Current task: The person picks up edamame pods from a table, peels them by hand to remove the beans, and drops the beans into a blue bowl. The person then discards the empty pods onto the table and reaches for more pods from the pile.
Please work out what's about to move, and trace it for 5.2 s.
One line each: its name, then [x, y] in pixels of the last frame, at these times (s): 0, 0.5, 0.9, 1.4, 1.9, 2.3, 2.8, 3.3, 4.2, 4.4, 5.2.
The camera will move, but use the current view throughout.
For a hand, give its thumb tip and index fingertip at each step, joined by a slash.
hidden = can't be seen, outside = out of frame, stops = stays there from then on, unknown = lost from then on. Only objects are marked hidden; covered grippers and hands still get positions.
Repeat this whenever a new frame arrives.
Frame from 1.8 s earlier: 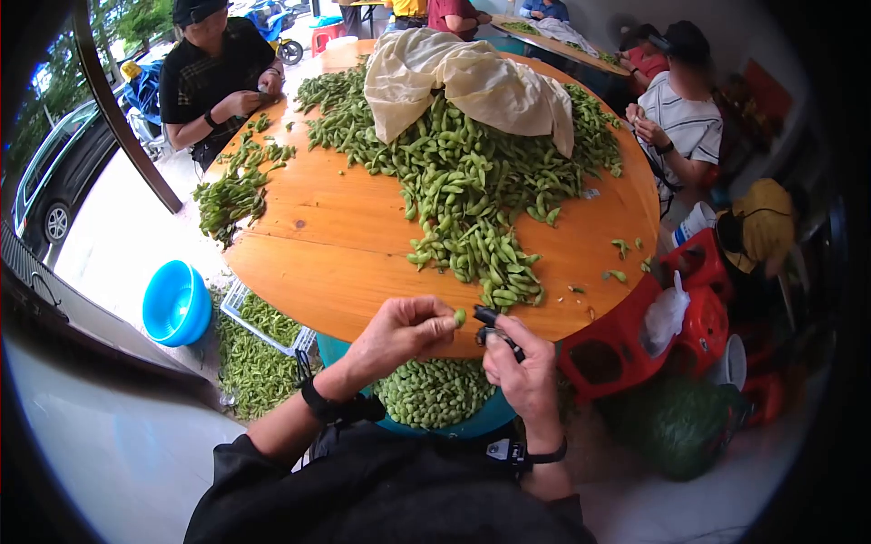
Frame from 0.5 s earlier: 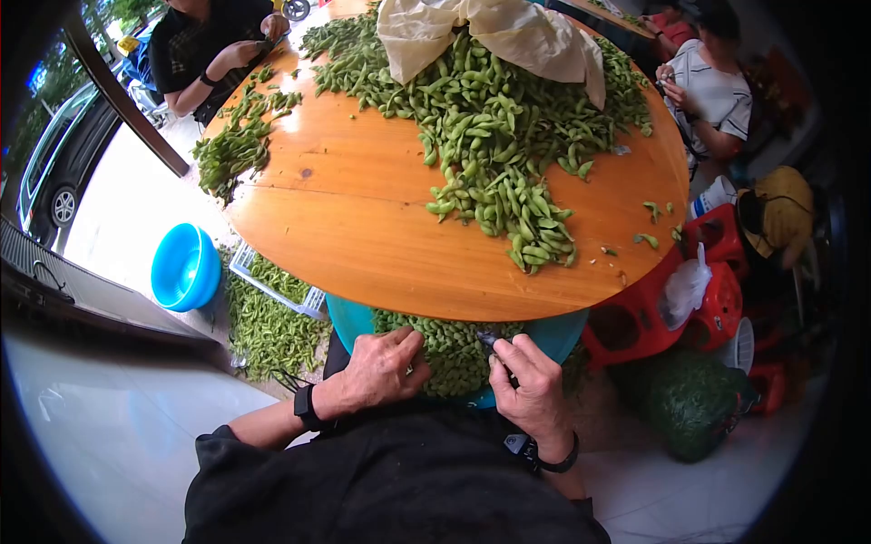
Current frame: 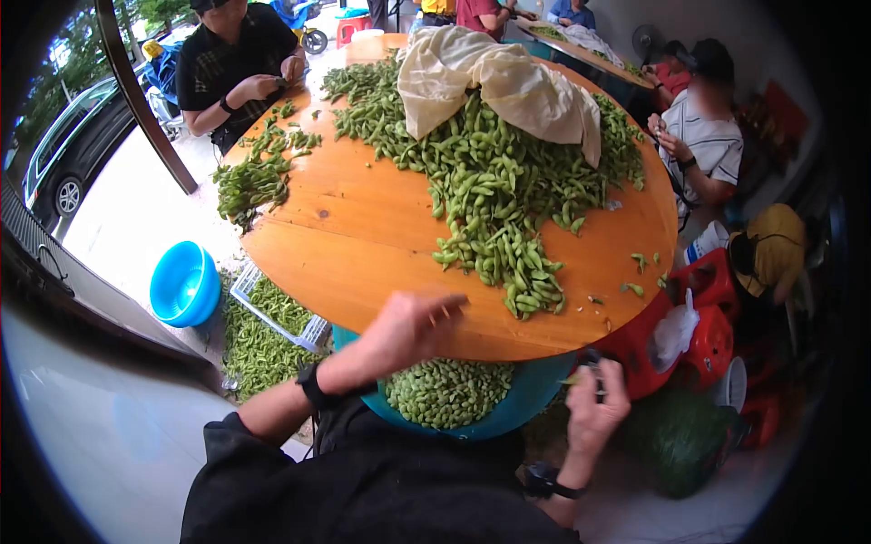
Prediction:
green edamame pod: [444, 257] [446, 254] [483, 363] [487, 350] [466, 288] [474, 327] [484, 341] [491, 342] [492, 362] [493, 362] [479, 370]
left hand: [452, 320]/[462, 305] [438, 270]/[440, 262] [473, 370]/[472, 362] [473, 339]/[473, 347] [422, 287]/[431, 262] [454, 334]/[462, 311] [471, 336]/[481, 325] [492, 346]/[499, 350] [494, 378]/[485, 377] [486, 380]/[470, 378] [472, 372]/[490, 369]
right hand: [583, 370]/[586, 369] [582, 375]/[586, 363] [493, 375]/[487, 364] [501, 352]/[495, 343] [481, 290]/[472, 277] [478, 329]/[474, 320] [487, 345]/[490, 331] [509, 349]/[511, 336] [501, 363]/[498, 349] [496, 370]/[492, 356] [491, 371]/[498, 359]

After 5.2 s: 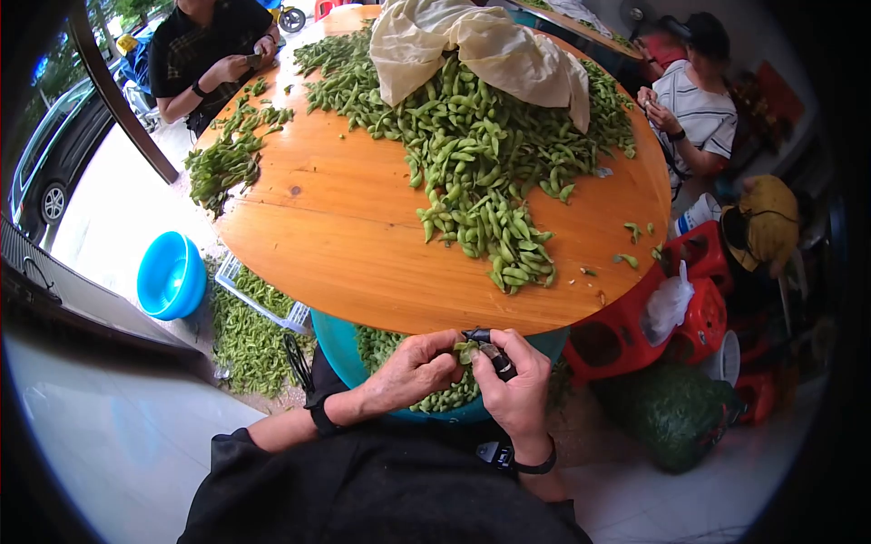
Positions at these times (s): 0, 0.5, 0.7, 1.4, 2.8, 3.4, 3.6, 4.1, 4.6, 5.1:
green edamame pod: hidden hidden hidden [441, 298] [475, 303] [476, 320] [477, 326] [478, 355] [476, 350] [469, 343]
left hand: [457, 353]/[477, 349] [406, 296]/[416, 285] [409, 219]/[423, 206] [428, 307]/[431, 313] [472, 313]/[478, 309] [472, 328]/[473, 310] [475, 334]/[467, 331] [468, 355]/[466, 369] [468, 354]/[459, 344] [464, 336]/[485, 339]
right hand: [477, 352]/[485, 338] [632, 373]/[646, 361] [615, 364]/[628, 350] [493, 337]/[488, 317] [513, 323]/[514, 303] [490, 332]/[481, 316] [488, 340]/[483, 324] [492, 358]/[483, 345] [484, 356]/[481, 341] [476, 352]/[479, 337]

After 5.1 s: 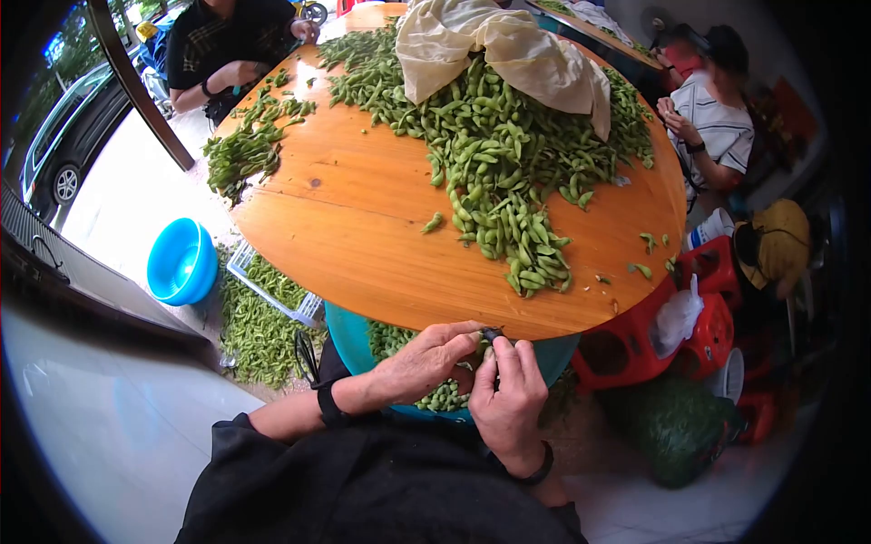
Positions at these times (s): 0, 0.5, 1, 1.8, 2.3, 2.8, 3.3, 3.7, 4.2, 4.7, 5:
green edamame pod: [483, 344] [489, 338] [590, 348] hidden hidden hidden hidden hidden hidden hidden hidden
green edamame pod: [431, 223] [431, 223] [431, 223] [488, 322] [487, 333] [486, 341] [484, 329] [482, 319] [603, 364] hidden hidden
left hand: [479, 337]/[500, 341] [485, 344]/[503, 343] [467, 384]/[487, 370] [474, 335]/[468, 330] [476, 344]/[473, 332] [483, 343]/[488, 331] [475, 321]/[497, 317] [465, 325]/[496, 303] [417, 327]/[436, 328] [312, 242]/[315, 230] [319, 236]/[319, 224]
right hand: [490, 354]/[494, 338] [502, 351]/[507, 336] [601, 361]/[600, 353] [515, 349]/[508, 329] [494, 344]/[483, 332] [487, 356]/[485, 339] [492, 339]/[492, 329] [495, 329]/[497, 316] [618, 355]/[610, 342] [642, 273]/[637, 261] [628, 266]/[627, 253]

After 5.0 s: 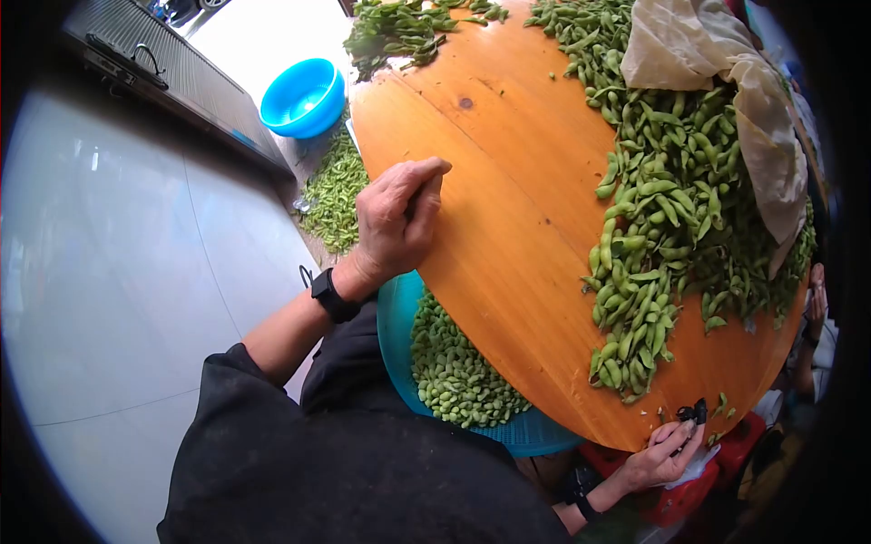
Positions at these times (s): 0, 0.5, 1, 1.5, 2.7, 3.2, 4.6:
left hand: [434, 176]/[441, 164] [442, 194]/[451, 180] [445, 323]/[461, 331] [419, 351]/[447, 355] [366, 395]/[401, 385] [571, 224]/[597, 216] [580, 342]/[583, 332]
right hand: [688, 423]/[698, 409] [696, 424]/[707, 417] [692, 427]/[702, 421] [693, 422]/[698, 413] [681, 419]/[688, 408] [670, 417]/[678, 409] [603, 363]/[599, 328]

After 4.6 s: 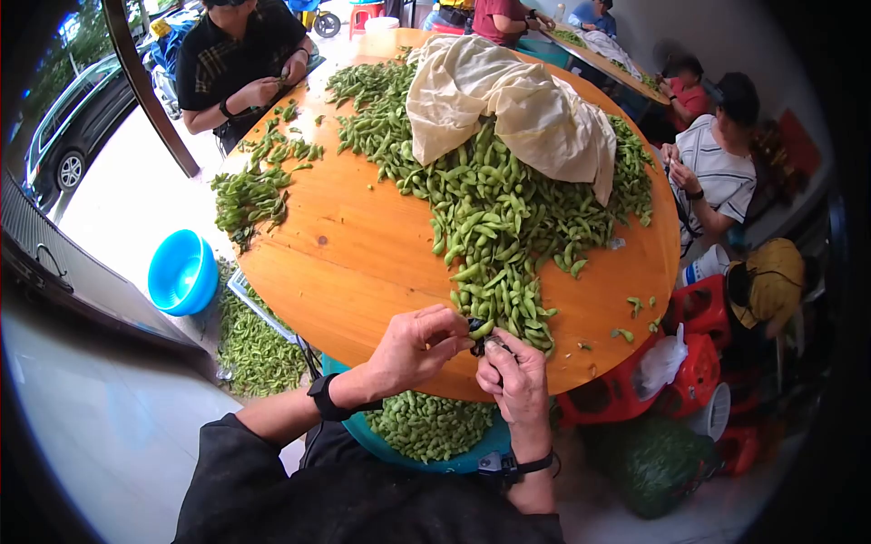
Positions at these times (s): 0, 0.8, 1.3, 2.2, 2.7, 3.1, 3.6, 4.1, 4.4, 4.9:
green edamame pod: [480, 329] [472, 338] [466, 337] [463, 362] [464, 348] [469, 346] [469, 349] [471, 357] [471, 352] [464, 353]
left hand: [467, 341]/[464, 335] [470, 352]/[471, 333] [470, 345]/[467, 342] [465, 346]/[467, 348] [472, 369]/[446, 364] [467, 362]/[464, 356] [467, 360]/[472, 348] [457, 353]/[463, 363] [469, 361]/[464, 365] [458, 359]/[456, 361]
right hand: [491, 344]/[476, 327] [489, 358]/[488, 344] [477, 362]/[478, 349] [473, 371]/[469, 365] [471, 369]/[468, 361] [476, 370]/[473, 362] [475, 368]/[474, 359] [483, 362]/[484, 349] [477, 371]/[477, 359] [476, 370]/[479, 356]

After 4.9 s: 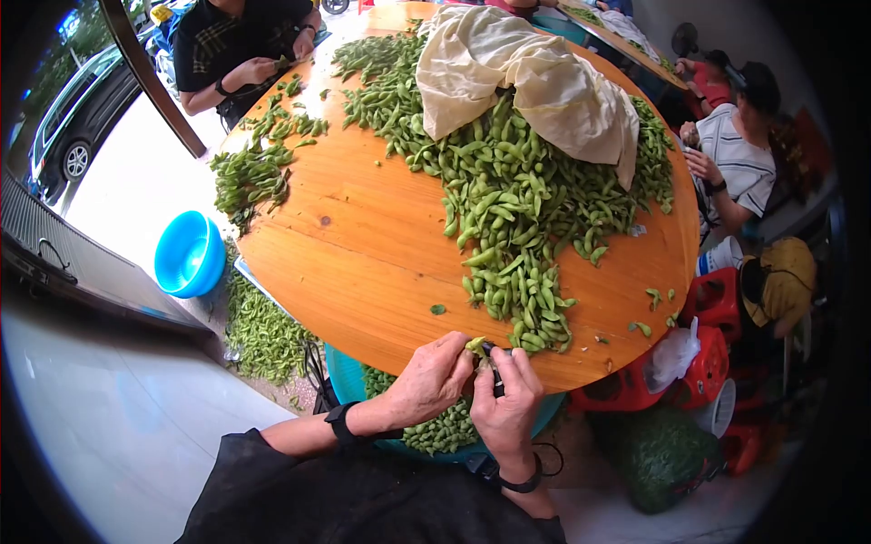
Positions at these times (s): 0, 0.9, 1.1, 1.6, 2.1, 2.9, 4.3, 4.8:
green edamame pod: [476, 347] [496, 372] [494, 373] [486, 375] [605, 424] hidden hidden hidden
green edamame pod: hidden hidden hidden hidden hidden [476, 271] [476, 373] [480, 372]
left hand: [469, 353]/[467, 355] [482, 392]/[480, 382] [486, 387]/[482, 396] [483, 383]/[492, 389] [454, 389]/[472, 339] [456, 295]/[468, 285] [473, 376]/[482, 352] [467, 372]/[491, 342]
right hand: [488, 366]/[492, 351] [509, 372]/[516, 352] [500, 375]/[506, 356] [500, 375]/[508, 363] [618, 423]/[622, 410] [576, 398]/[580, 385] [489, 375]/[483, 363] [485, 377]/[485, 364]

